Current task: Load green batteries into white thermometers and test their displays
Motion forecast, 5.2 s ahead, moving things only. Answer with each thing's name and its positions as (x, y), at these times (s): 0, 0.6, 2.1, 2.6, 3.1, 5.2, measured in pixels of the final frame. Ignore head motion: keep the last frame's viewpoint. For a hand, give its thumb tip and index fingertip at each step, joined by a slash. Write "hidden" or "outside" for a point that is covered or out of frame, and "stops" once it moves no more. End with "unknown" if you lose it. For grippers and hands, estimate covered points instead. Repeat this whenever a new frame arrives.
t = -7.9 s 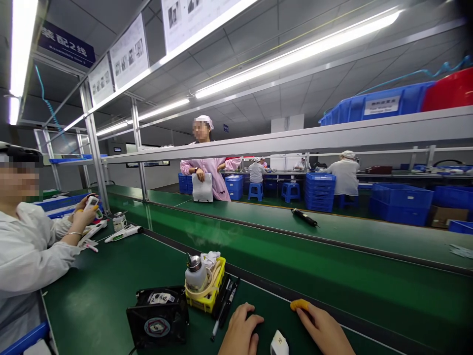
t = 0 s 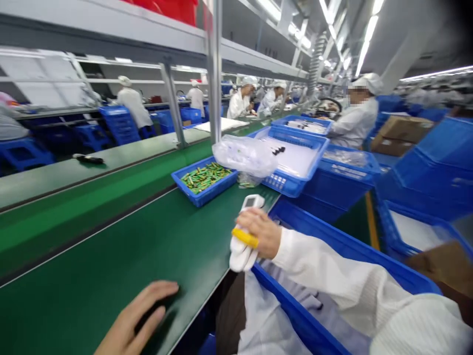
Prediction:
white thermometer: (240, 247) (152, 262) hidden (110, 247) (117, 249) hidden
white thermometer: hidden hidden (299, 290) (291, 235) (178, 242) hidden
white thermometer: hidden hidden (306, 289) (297, 232) (183, 259) hidden
left hand: (158, 299)/(168, 282) (125, 275)/(135, 259) unknown
right hand: (241, 243)/(230, 236) (161, 264)/(139, 271) (289, 288)/(289, 286) (290, 238)/(288, 221) (175, 245)/(172, 248) unknown

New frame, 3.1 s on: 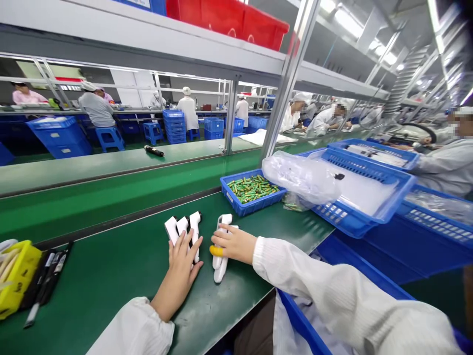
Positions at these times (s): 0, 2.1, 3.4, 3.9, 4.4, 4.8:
white thermometer: (173, 233) hidden hidden hidden hidden (179, 242)
white thermometer: (183, 229) hidden hidden hidden (199, 246) (199, 246)
white thermometer: (195, 235) hidden hidden hidden (207, 239) (207, 239)
white thermometer: (220, 245) hidden hidden hidden (214, 230) (214, 230)
white thermometer: (222, 263) hidden hidden hidden (223, 240) (223, 240)
bunch of white thermometers: hidden hidden (324, 290) (340, 283) (329, 223) (268, 219)

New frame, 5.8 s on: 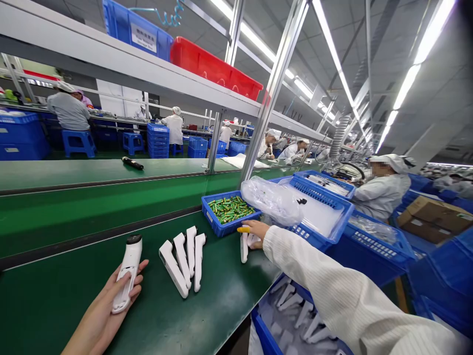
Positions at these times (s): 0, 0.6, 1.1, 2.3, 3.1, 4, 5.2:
white thermometer: (127, 273) (136, 255) (145, 249) (140, 275) (131, 273) (121, 269) (72, 265)
bunch of white thermometers: (248, 242) (264, 238) stops
pair of green batteries: hidden hidden (221, 206) (183, 228) (156, 278) (149, 281) hidden
left hand: (129, 272)/(131, 256) (136, 251)/(131, 240) (147, 247)/(139, 236) (144, 270)/(140, 261) (148, 280)/(131, 260) (139, 272)/(121, 264) (74, 277)/(55, 262)
right hand: (251, 243)/(238, 229) (215, 214)/(217, 210) (218, 207)/(220, 206) (183, 226)/(184, 223) (151, 282)/(152, 283) (149, 286)/(152, 280) (216, 216)/(214, 213)

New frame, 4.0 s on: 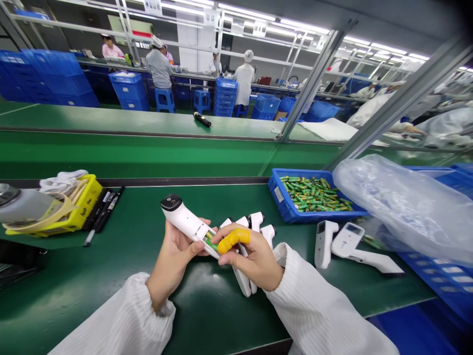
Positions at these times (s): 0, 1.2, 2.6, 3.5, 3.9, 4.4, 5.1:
white thermometer: (191, 226) (157, 202) (153, 209) stops
white thermometer: (238, 271) (238, 271) (198, 237) (199, 229) (191, 226) (198, 228) (185, 201)
pair of green batteries: (211, 241) hidden (151, 220) stops
pair of green batteries: hidden (294, 194) (248, 224) (219, 242) (214, 244) (204, 247) (183, 233)
left hand: (206, 236)/(191, 218) (159, 212)/(148, 194) (195, 217)/(207, 219) (201, 228)/(190, 211) (200, 231)/(187, 213) (201, 223)/(199, 203) (200, 225)/(199, 202)
right hand: (216, 258)/(219, 252) (289, 197)/(285, 193) (249, 216)/(248, 208) (234, 237)/(218, 234) (218, 254)/(217, 242) (265, 199)/(264, 194) (289, 198)/(288, 197)

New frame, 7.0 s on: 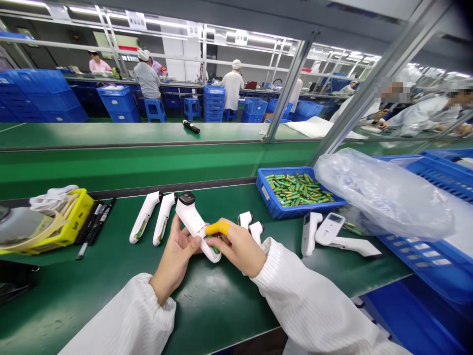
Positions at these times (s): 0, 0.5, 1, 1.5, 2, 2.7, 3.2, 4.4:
white thermometer: (197, 227) (191, 227) (185, 224) (180, 220) (183, 224) (186, 222) (177, 216) (177, 216)
white thermometer: (245, 221) (245, 221) (245, 221) (245, 221) (245, 221) (245, 221) (245, 221) (199, 229)
pair of green batteries: (213, 246) (206, 245) (211, 252) (200, 234) (204, 243) (183, 237) hidden (175, 228)
pair of green batteries: hidden hidden hidden hidden hidden hidden (273, 184) (240, 204)
left hand: (204, 232)/(187, 205) (196, 235)/(187, 206) (191, 230)/(183, 206) (190, 229)/(175, 206) (192, 236)/(180, 211) (189, 226)/(186, 206) (207, 235)/(216, 217) (194, 220)/(206, 221)
right hand: (206, 240)/(204, 237) (205, 250)/(202, 240) (208, 247)/(202, 247) (207, 248)/(204, 241) (205, 263)/(201, 242) (271, 186)/(266, 181) (265, 188)/(267, 184) (244, 193)/(242, 190)

